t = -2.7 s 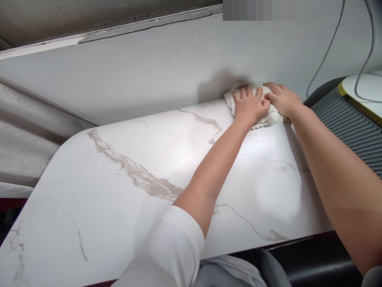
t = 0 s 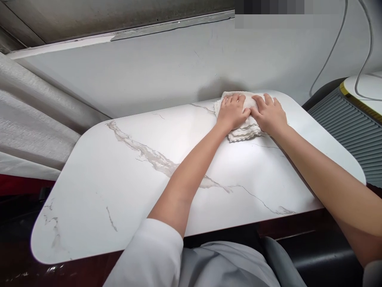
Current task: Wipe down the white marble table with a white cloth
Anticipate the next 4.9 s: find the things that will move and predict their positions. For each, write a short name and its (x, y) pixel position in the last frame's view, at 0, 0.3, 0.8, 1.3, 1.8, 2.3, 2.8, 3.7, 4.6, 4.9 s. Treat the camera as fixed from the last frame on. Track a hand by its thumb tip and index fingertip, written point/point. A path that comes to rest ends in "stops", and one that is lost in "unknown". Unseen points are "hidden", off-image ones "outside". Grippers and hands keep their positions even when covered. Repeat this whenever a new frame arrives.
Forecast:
white cloth: (241, 116) (239, 110) (230, 107) (225, 112) (233, 137) (248, 178) (220, 198) (197, 128) (178, 118) (171, 120)
left hand: (246, 108)/(245, 101) (242, 100)/(242, 96) (232, 96)/(232, 93) (224, 103)/(224, 97) (236, 129)/(232, 118) (254, 174)/(248, 152) (222, 191)/(220, 168) (190, 121)/(189, 110) (171, 106)/(173, 100) (165, 113)/(166, 105)

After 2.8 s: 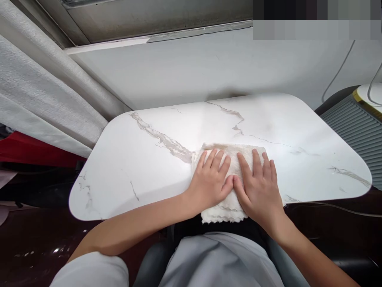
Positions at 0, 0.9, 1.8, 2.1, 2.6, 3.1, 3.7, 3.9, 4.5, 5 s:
white cloth: (230, 182) (211, 123) (193, 113) (186, 115) (189, 146) (175, 188) (158, 165) (163, 139) (162, 121) (156, 117)
left hand: (233, 176)/(231, 157) (205, 115)/(204, 106) (189, 102)/(190, 97) (183, 107)/(183, 100) (186, 137)/(187, 126) (172, 178)/(175, 160) (153, 153)/(161, 143) (157, 134)/(162, 126) (158, 112)/(159, 106) (151, 107)/(153, 103)
right hand: (234, 178)/(237, 150) (210, 117)/(209, 109) (194, 103)/(195, 99) (188, 108)/(189, 102) (190, 141)/(192, 128) (176, 190)/(173, 168) (152, 172)/(155, 149) (162, 142)/(166, 126) (164, 116)/(169, 107) (155, 114)/(160, 103)

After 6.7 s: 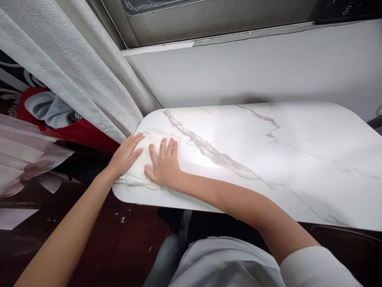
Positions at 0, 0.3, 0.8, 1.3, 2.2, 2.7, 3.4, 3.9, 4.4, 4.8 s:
white cloth: (144, 159) (140, 174) (144, 161) (159, 135) (185, 117) (188, 129) (198, 177) (229, 185) (231, 136) (237, 116)
left hand: (142, 147)/(145, 137) (134, 162)/(137, 149) (140, 152)/(141, 142) (156, 126)/(156, 120) (182, 107)/(182, 103) (185, 120)/(183, 114) (191, 164)/(187, 150) (225, 175)/(226, 157) (231, 126)/(230, 118) (235, 106)/(235, 100)
right hand: (146, 165)/(152, 144) (140, 182)/(146, 158) (144, 157)/(146, 146) unknown

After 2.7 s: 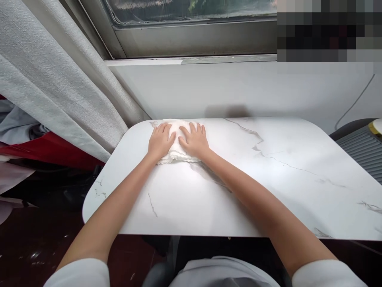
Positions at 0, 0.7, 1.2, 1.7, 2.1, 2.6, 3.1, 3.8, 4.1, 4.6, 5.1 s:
white cloth: (177, 142) (188, 195) (221, 203) (220, 149) (225, 129) (241, 128) (252, 142) (293, 210) (320, 213) (288, 165) (264, 134)
left hand: (174, 133)/(172, 126) (180, 182)/(176, 165) (217, 193)/(216, 172) (220, 140)/(218, 131) (223, 120)/(223, 114) (241, 119)/(238, 115) (253, 135)/(247, 125) (309, 210)/(291, 183) (334, 206)/(318, 182) (295, 154)/(292, 139) (270, 121)/(266, 117)
right hand: (180, 137)/(180, 128) (190, 191)/(188, 169) (222, 198)/(216, 175) (227, 138)/(220, 133) (228, 118)/(224, 113) (246, 116)/(241, 113) (258, 132)/(251, 124) (305, 190)/(282, 172) (333, 191)/(308, 173) (295, 147)/(287, 138) (271, 118)/(262, 115)

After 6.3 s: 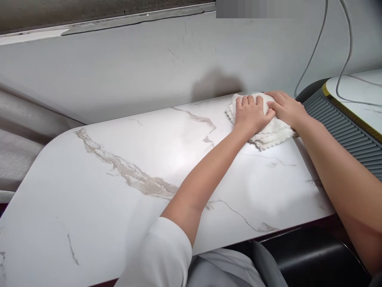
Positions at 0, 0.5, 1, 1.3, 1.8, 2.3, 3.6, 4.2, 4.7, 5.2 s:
white cloth: (263, 120) (298, 174) (297, 205) (280, 209) (256, 160) (240, 120) (221, 149) (215, 212) (188, 214) (186, 148)
left hand: (270, 109)/(261, 103) (312, 165)/(296, 140) (320, 206)/(304, 169) (294, 207)/(282, 171) (263, 149)/(258, 132) (241, 107)/(239, 101) (219, 137)/(214, 122) (217, 201)/(214, 171) (180, 194)/(183, 169) (182, 132)/(183, 120)
right hand: (268, 101)/(262, 95) (310, 153)/(300, 136) (322, 191)/(311, 163) (295, 191)/(284, 164) (263, 141)/(260, 128) (243, 103)/(245, 98) (221, 131)/(219, 122) (220, 191)/(216, 169) (188, 194)/(182, 178) (189, 134)/(184, 125)

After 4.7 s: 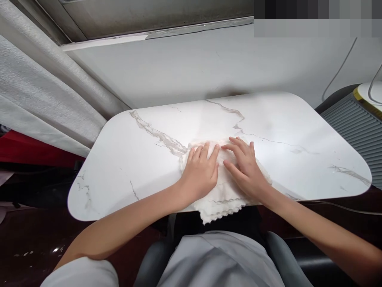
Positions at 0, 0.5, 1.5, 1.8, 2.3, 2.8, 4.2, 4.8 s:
white cloth: (222, 179) (217, 133) (190, 115) (192, 124) (204, 167) (179, 189) (172, 115) (151, 120)
left hand: (215, 163)/(217, 147) (217, 118)/(217, 110) (190, 103)/(190, 97) (192, 113)/(191, 106) (203, 157)/(200, 142) (178, 173)/(180, 159) (169, 103)/(171, 99) (148, 111)/(151, 106)
right hand: (225, 161)/(219, 150) (223, 120)/(218, 113) (196, 103)/(193, 99) (197, 115)/(195, 107) (208, 158)/(204, 143) (183, 180)/(180, 160) (178, 103)/(175, 98) (153, 112)/(154, 106)

